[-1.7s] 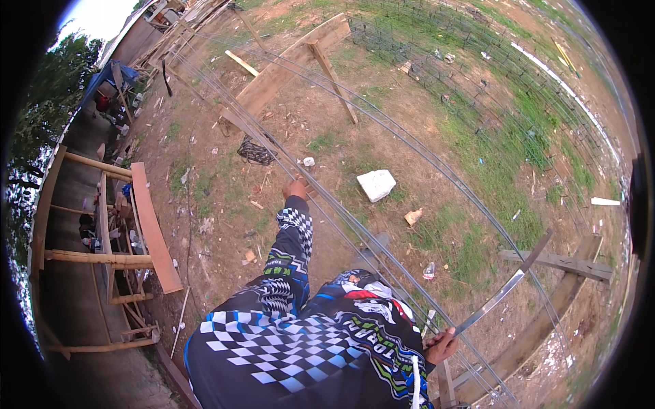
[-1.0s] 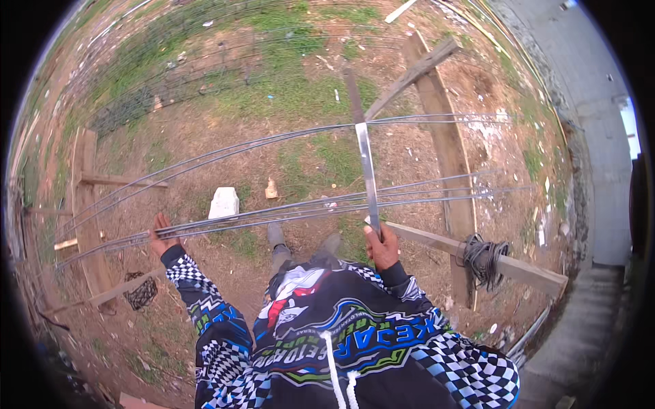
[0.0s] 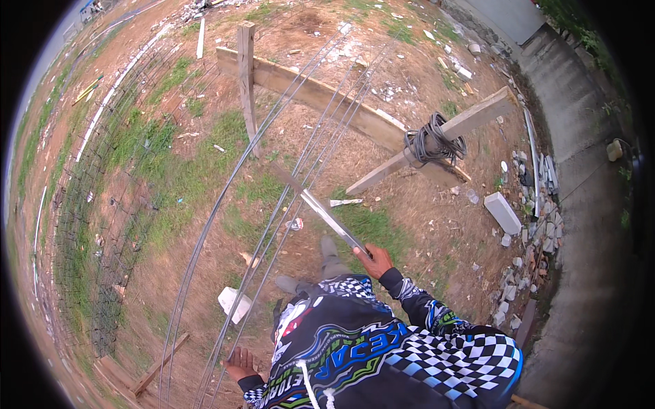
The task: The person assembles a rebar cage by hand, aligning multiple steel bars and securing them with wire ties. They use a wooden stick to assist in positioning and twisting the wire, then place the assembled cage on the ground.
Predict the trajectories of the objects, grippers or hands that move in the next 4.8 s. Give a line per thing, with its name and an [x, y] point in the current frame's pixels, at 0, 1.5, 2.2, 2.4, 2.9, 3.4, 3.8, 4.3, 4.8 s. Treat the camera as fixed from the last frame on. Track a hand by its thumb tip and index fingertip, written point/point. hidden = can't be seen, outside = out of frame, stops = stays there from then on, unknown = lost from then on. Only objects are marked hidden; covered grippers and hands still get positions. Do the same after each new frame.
flat metal blade tool: [320, 211] [383, 191] hidden hidden hidden [289, 347] [294, 394] outside outside
bundle of long steel rebars: [251, 271] [278, 219] [172, 396] stops
left hand: [221, 358]/[235, 351] [291, 225]/[276, 213] [527, 205]/[541, 202] [476, 350]/[483, 367] [388, 387]/[380, 392] [409, 356]/[409, 354] [397, 359]/[394, 360] outside outside
right hand: [355, 251]/[366, 257] [412, 222]/[420, 229] [390, 219]/[398, 221] [385, 229]/[392, 225] [332, 285]/[333, 275] [296, 332]/[292, 328] [296, 387]/[294, 382] outside outside

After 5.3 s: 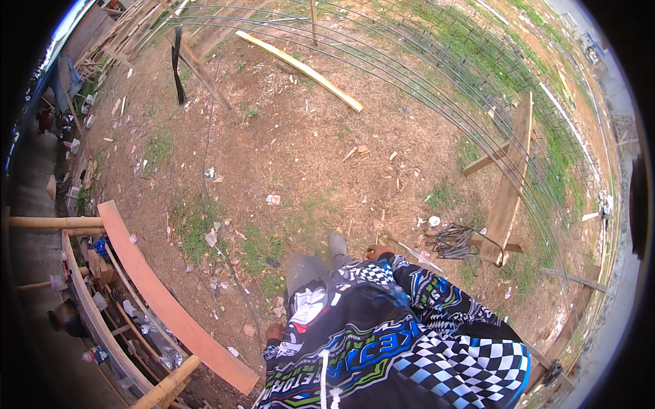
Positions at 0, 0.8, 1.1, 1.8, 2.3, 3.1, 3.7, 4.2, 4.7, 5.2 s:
flat metal blade tool: [414, 255] hidden hidden hidden hidden hidden [354, 132] hidden hidden hidden
bundle of long steel rebars: [450, 118] [450, 118] [322, 78] [286, 87] [293, 87] [275, 86] [277, 77] [286, 92] [281, 81] [279, 80]
left hand: [281, 323]/[282, 325] [208, 169]/[212, 177] [217, 66]/[220, 71] [214, 45]/[220, 48] [215, 32]/[218, 41] [208, 42]/[211, 51] [216, 37]/[222, 42] [216, 35]/[222, 41] [237, 33]/[244, 42] [214, 40]/[221, 43]
right hand: [365, 255]/[368, 250] [279, 87]/[286, 85] [262, 37]/[265, 30] [255, 45]/[262, 45] [264, 40]/[269, 44] [264, 46]/[269, 50] [266, 45]/[270, 51] [262, 43]/[269, 50] [255, 39]/[258, 45] [251, 42]/[256, 47]

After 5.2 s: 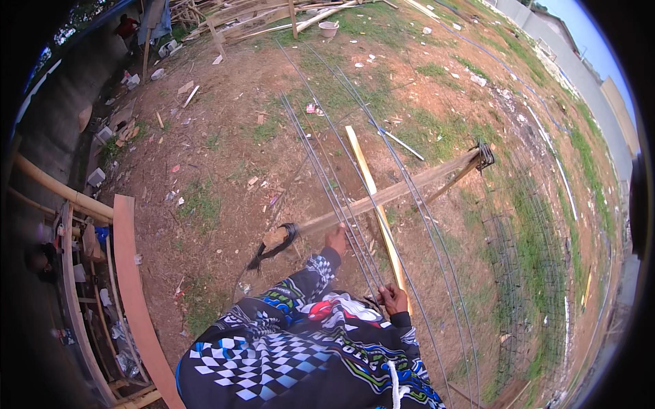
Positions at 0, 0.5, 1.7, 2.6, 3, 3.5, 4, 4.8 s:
bundle of long steel rebars: [370, 276] [369, 276] [359, 258] [358, 254] [360, 253] [356, 250] [356, 250] [359, 256]
left hand: [342, 222]/[346, 228] [345, 223]/[349, 227] [343, 219]/[347, 221] [344, 212]/[334, 206] [312, 146]/[307, 155] [306, 143]/[314, 147] stops
right hand: [381, 287]/[381, 292] [381, 293]/[382, 298] [368, 272]/[368, 277] [362, 264]/[361, 266] [360, 265]/[359, 265] [366, 268]/[360, 271] [369, 274]/[364, 278] [369, 270]/[364, 275]

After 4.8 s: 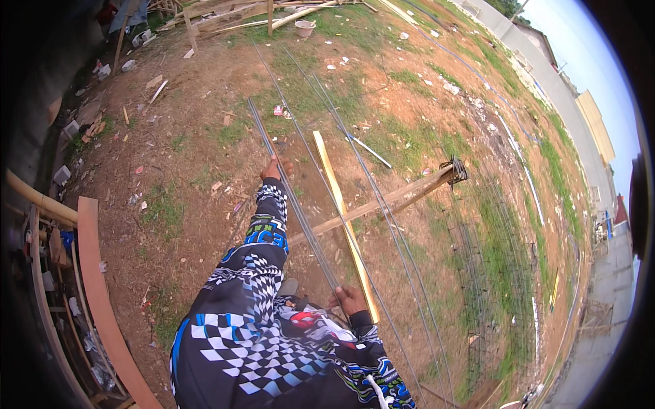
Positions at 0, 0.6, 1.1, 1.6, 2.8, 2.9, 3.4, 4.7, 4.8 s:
bundle of long steel rebars: [327, 274] [328, 276] [330, 288] [329, 278] [330, 281] [328, 285] [332, 283] [334, 279] [334, 277]
single steel rebar: [363, 271] [363, 271] [346, 284] hidden hidden hidden hidden hidden hidden
single steel rebar: hidden hidden hidden hidden [402, 258] [399, 259] [356, 275] hidden hidden
right hand: [337, 288]/[333, 292] [362, 282]/[364, 278] [387, 352]/[386, 345] [353, 318]/[352, 319] [405, 270]/[410, 264] [403, 271]/[406, 267] [363, 292]/[364, 286] [361, 312]/[360, 308] [360, 311]/[359, 309]

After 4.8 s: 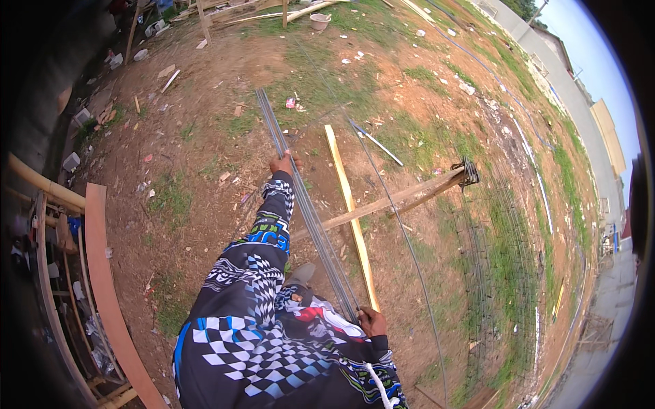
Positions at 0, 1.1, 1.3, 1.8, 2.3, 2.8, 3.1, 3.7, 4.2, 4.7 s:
bundle of long steel rebars: [337, 276] [329, 288] [322, 294] [312, 277] [330, 287] [330, 280] [335, 277] [331, 272] stops
single steel rebar: [414, 258] [386, 283] [373, 318] [359, 295] hidden hidden hidden hidden hidden hidden
left hand: [286, 150]/[289, 154] [282, 150]/[289, 159] [267, 144]/[274, 147] [278, 140]/[286, 144] [287, 150]/[296, 152] [278, 150]/[283, 153] [284, 150]/[289, 155] [283, 150]/[288, 155] [276, 142]/[286, 156] [283, 142]/[284, 156]
right hand: [361, 312]/[360, 309] [390, 301]/[388, 302] [375, 337]/[374, 334] [353, 299]/[356, 301] [345, 292]/[349, 291] [352, 312]/[353, 309] [364, 334]/[366, 329] [345, 286]/[347, 281] [345, 285]/[347, 282] [335, 287]/[344, 286]

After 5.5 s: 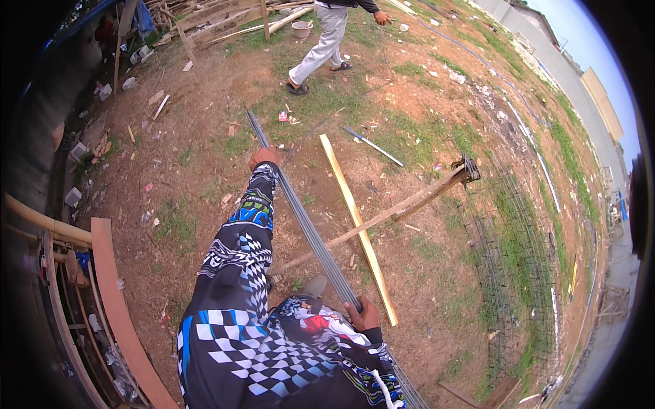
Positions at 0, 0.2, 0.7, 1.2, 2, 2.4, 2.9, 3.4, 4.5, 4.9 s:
bundle of long steel rebars: [337, 278] [334, 277] [335, 282] [340, 302] [402, 377] [429, 408] outside outside outside outside
left hand: [272, 149]/[269, 158] [267, 150]/[263, 155] [266, 149]/[264, 154] [282, 133]/[286, 144] [415, 330]/[419, 319] [407, 395]/[420, 383] outside/[439, 403] outside outside outside
right hand: [346, 305]/[355, 306] [345, 305]/[353, 305] [345, 308]/[355, 305] [343, 315]/[355, 306] [364, 347]/[386, 335] outside outside outside outside outside

